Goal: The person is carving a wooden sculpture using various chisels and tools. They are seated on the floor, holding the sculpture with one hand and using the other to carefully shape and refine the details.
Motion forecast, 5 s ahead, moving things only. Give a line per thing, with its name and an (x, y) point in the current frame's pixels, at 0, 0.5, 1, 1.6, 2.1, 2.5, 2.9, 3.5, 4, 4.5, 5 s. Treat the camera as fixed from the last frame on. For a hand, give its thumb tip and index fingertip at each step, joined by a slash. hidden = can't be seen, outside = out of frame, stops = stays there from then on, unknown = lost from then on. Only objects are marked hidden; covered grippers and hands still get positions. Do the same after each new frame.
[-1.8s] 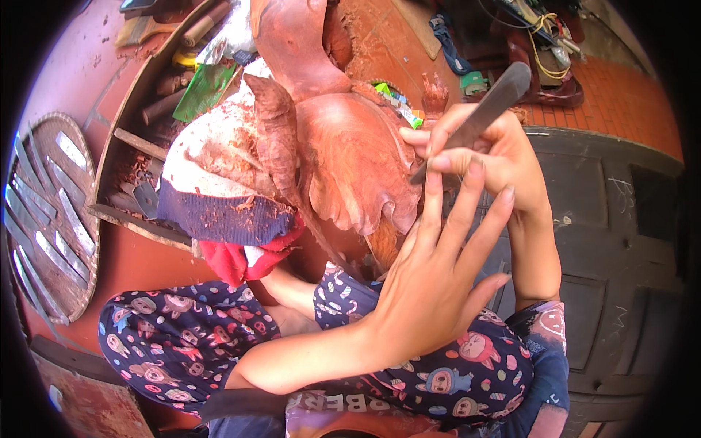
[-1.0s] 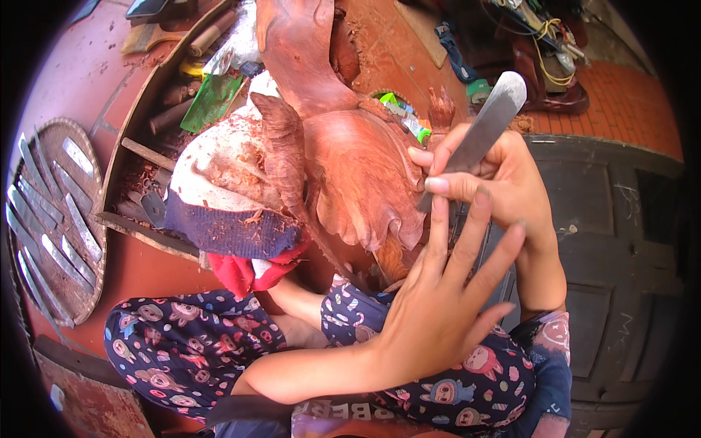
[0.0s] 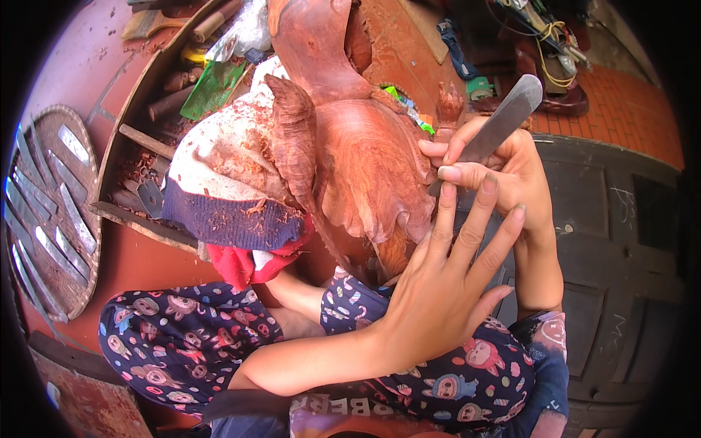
wide flat steel scraper with rounded end: (490, 131) (484, 131) (485, 129) (491, 147) (489, 138) (486, 128) (497, 147) (491, 138) (490, 147) (493, 145) (500, 143)
left hand: (498, 291)/(517, 210) (501, 294)/(521, 214) (501, 300)/(521, 214) (496, 305)/(523, 223) (495, 314)/(519, 231) (497, 295)/(521, 215) (491, 301)/(514, 214) (493, 301)/(518, 217) (495, 307)/(520, 221) (493, 300)/(518, 216) (492, 294)/(519, 216)
right hand: (443, 175)/(448, 161) (442, 178)/(444, 161) (442, 172)/(445, 155) (445, 194)/(447, 177) (435, 183)/(438, 165) (437, 177)/(435, 163) (439, 190)/(442, 173) (439, 183)/(439, 167) (445, 178)/(447, 157) (448, 177)/(451, 161) (454, 179)/(458, 162)

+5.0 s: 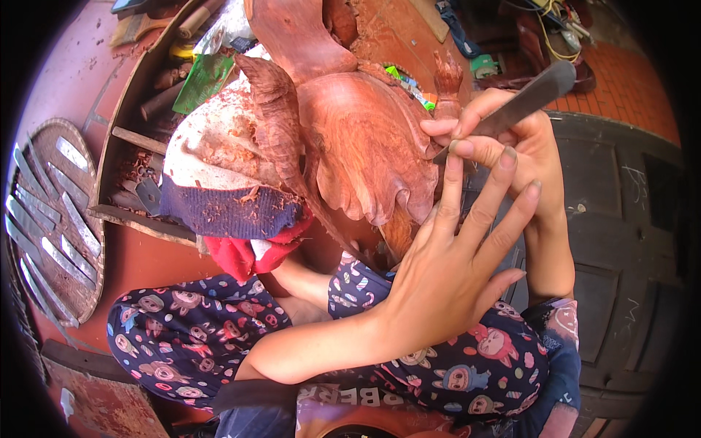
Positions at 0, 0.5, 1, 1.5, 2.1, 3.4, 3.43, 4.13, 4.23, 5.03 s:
wide flat steel scraper with rounded end: (507, 112) (505, 113) (507, 121) (517, 131) (514, 140) (518, 133) (520, 136) (512, 129) (503, 110) (571, 183)
left hand: (505, 278)/(532, 191) (503, 279)/(528, 189) (503, 285)/(518, 188) (498, 280)/(517, 188) (493, 283)/(518, 198) (485, 269)/(511, 196) (483, 270)/(510, 198) (484, 271)/(510, 199) (488, 269)/(507, 190) (495, 326)/(526, 268)
right hand: (459, 153)/(462, 134) (457, 156)/(459, 131) (457, 161)/(457, 143) (464, 158)/(470, 150) (460, 167)/(467, 158) (457, 158)/(455, 153) (459, 160)/(455, 154) (457, 162)/(454, 148) (451, 158)/(451, 143) (524, 192)/(528, 163)

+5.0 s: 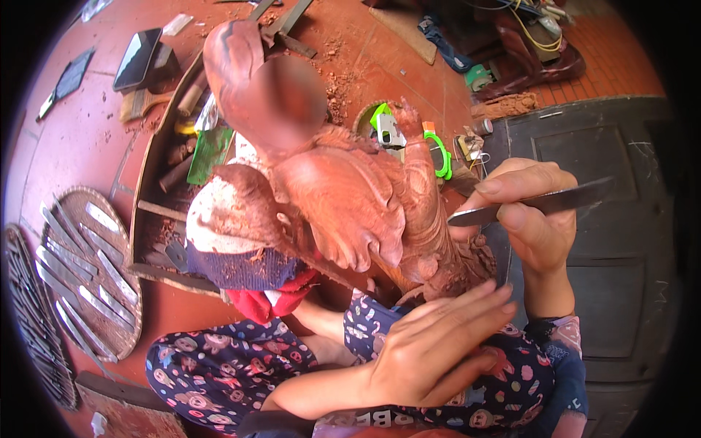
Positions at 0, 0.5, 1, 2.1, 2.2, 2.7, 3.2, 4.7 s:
wide flat steel scraper with rounded end: (530, 204) (469, 288) (463, 273) (480, 269) (475, 267) (521, 242) (507, 218) hidden
left hand: (485, 349)/(505, 292) (450, 292)/(468, 248) (430, 263)/(451, 222) (413, 246)/(462, 218) (411, 244)/(460, 217) (442, 275)/(485, 247) (419, 321)/(411, 304) (73, 230)/(71, 236)
right hand: (481, 223)/(477, 196) (433, 260)/(430, 239) (427, 254)/(422, 230) (430, 251)/(419, 226) (426, 248)/(416, 222) (455, 239)/(454, 220) (495, 223)/(494, 214) (387, 347)/(379, 336)

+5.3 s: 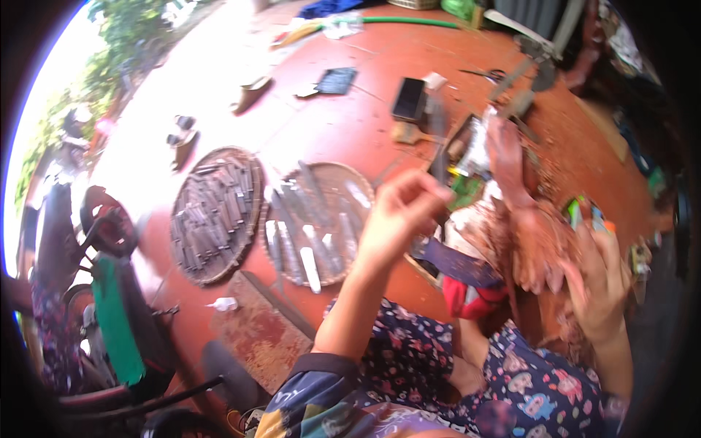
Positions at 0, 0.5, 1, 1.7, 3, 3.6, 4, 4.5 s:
long narrow curved steel scraper: (440, 164) (621, 259) (579, 312) (591, 313) (584, 292) (301, 194) (303, 197) hidden
left hand: (428, 199)/(424, 201) (533, 347)/(540, 333) (553, 320)/(576, 310) (568, 307)/(587, 296) (563, 340)/(564, 301) (304, 194)/(294, 194) (300, 199)/(294, 207) (305, 270)/(295, 272)
right hand: (560, 267)/(563, 234) (600, 260)/(587, 245) (563, 292)/(564, 282) (566, 278)/(572, 278) (543, 342)/(539, 324) (522, 353)/(519, 333) (524, 356)/(520, 336) (476, 415)/(470, 399)

